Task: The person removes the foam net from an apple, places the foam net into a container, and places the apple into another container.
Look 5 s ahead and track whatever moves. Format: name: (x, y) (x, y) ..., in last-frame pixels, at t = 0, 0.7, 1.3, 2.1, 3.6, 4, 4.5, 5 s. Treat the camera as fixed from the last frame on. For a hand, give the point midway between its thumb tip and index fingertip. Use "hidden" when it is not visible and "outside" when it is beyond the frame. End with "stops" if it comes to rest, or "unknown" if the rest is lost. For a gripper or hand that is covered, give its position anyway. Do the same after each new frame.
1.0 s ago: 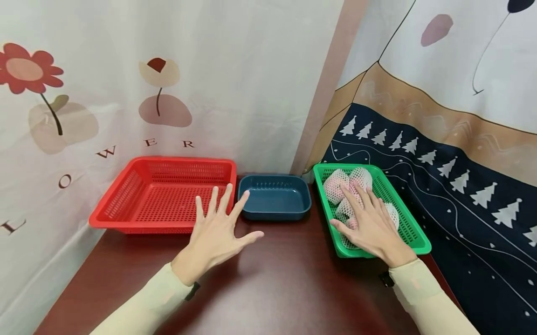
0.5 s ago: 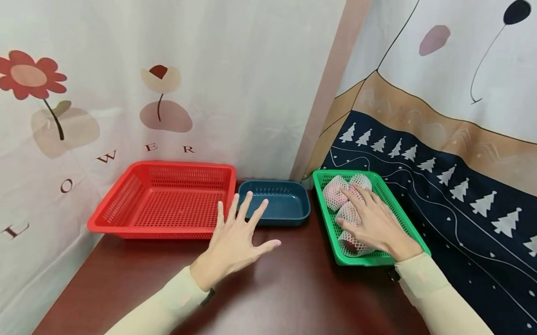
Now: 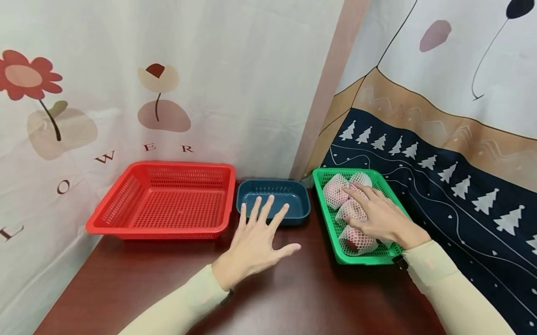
red apple: (357, 240) (357, 240) (357, 240) (357, 240) (357, 240) (351, 241) (346, 237) (346, 228)
white foam net: (358, 240) (358, 240) (358, 240) (358, 240) (358, 240) (351, 244) (347, 239) (347, 230)
left hand: (286, 226) (300, 229) (313, 233) unknown
right hand: (338, 204) (337, 215) (340, 231) (344, 239) (345, 241) (344, 241) (340, 237) (338, 227)

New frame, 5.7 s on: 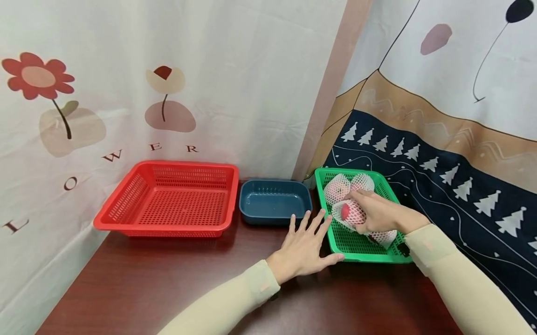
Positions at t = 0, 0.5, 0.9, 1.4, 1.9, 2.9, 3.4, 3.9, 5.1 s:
red apple: (352, 213) (348, 205) (342, 202) (330, 203) (316, 208) (291, 225) (280, 237) (277, 245) (277, 245)
white foam net: (351, 213) (346, 205) (340, 202) (328, 204) (314, 208) (288, 225) (277, 237) (275, 245) (275, 245)
left hand: (331, 234) (328, 236) (321, 231) (301, 227) (282, 222) (259, 229) (255, 237) (253, 240) (250, 247)
right hand: (342, 214) (339, 204) (334, 202) (322, 204) (308, 208) (283, 226) (273, 239) (269, 245) (267, 245)

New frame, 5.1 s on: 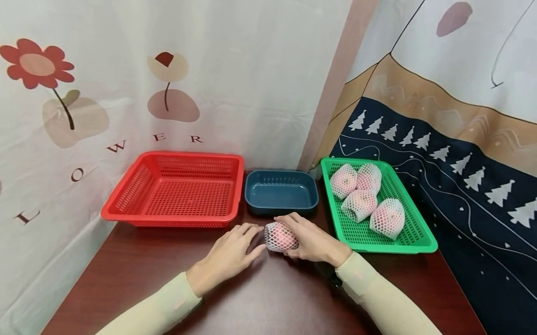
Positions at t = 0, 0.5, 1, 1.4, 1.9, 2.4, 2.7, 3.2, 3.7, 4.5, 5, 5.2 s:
red apple: (284, 236) (283, 234) (283, 231) (280, 233) (276, 235) (275, 234) (271, 230) (267, 225) (264, 222) (263, 219) (263, 216) (260, 214)
white foam net: (281, 236) (280, 234) (281, 231) (284, 232) (284, 233) (284, 232) (281, 228) (275, 223) (275, 219) (279, 216) (284, 216) (284, 216)
left hand: (256, 238) (257, 235) (264, 230) (270, 236) (273, 236) (273, 236) (270, 232) (266, 228) (263, 225) (262, 221) (261, 217) (258, 214)
right hand: (273, 236) (271, 233) (271, 229) (271, 231) (270, 229) (271, 227) (271, 226) (276, 228) (278, 222) (281, 220) (285, 219) (286, 219)

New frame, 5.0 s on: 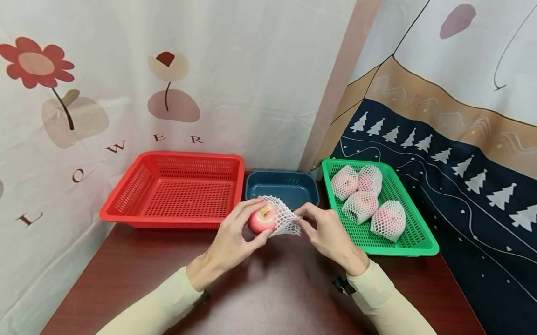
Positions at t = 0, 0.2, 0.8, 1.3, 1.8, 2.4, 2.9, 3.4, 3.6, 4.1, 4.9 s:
red apple: (263, 218) (261, 217) (256, 213) (253, 217) (254, 223) (260, 230) (262, 233) stops
white foam net: (284, 218) (285, 219) (287, 214) (289, 217) (297, 212) (298, 198) (294, 194) (290, 187) (287, 185) (280, 184) (276, 194)
left hand: (262, 219) (258, 216) (252, 211) (250, 215) (252, 221) (259, 228) (261, 231) (264, 233) (263, 233) (265, 233) (267, 235)
right hand: (286, 221) (287, 221) (291, 214) (298, 217) (304, 210) (294, 190) (289, 192) (282, 181) (277, 178) (275, 179) (269, 198)

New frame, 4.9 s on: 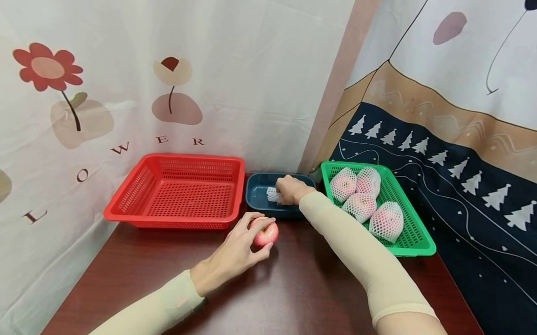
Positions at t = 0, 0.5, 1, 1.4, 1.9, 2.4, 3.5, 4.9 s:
red apple: (264, 233) (264, 234) (263, 234) (262, 230) (259, 223) (253, 213) (231, 189) (189, 167)
left hand: (267, 234) (266, 235) (265, 234) (263, 229) (258, 222) (252, 212) (230, 187) (187, 164)
right hand: (269, 199) (265, 201) (264, 204) (264, 201) (265, 199) (266, 200) (279, 202) (306, 193)

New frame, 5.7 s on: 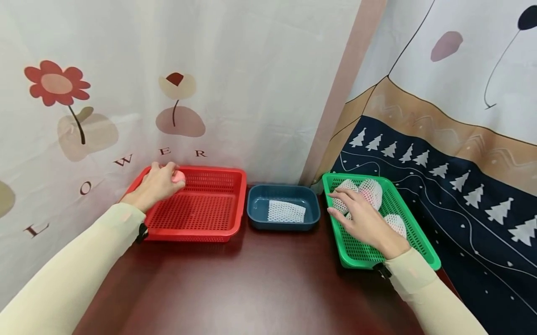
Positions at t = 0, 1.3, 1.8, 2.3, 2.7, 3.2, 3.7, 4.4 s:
red apple: (174, 180) (168, 191) stops
left hand: (170, 175) (162, 187) (166, 186) unknown
right hand: (322, 203) (344, 199) (346, 199) (348, 197) (349, 197) (348, 196) (347, 194) (344, 189)

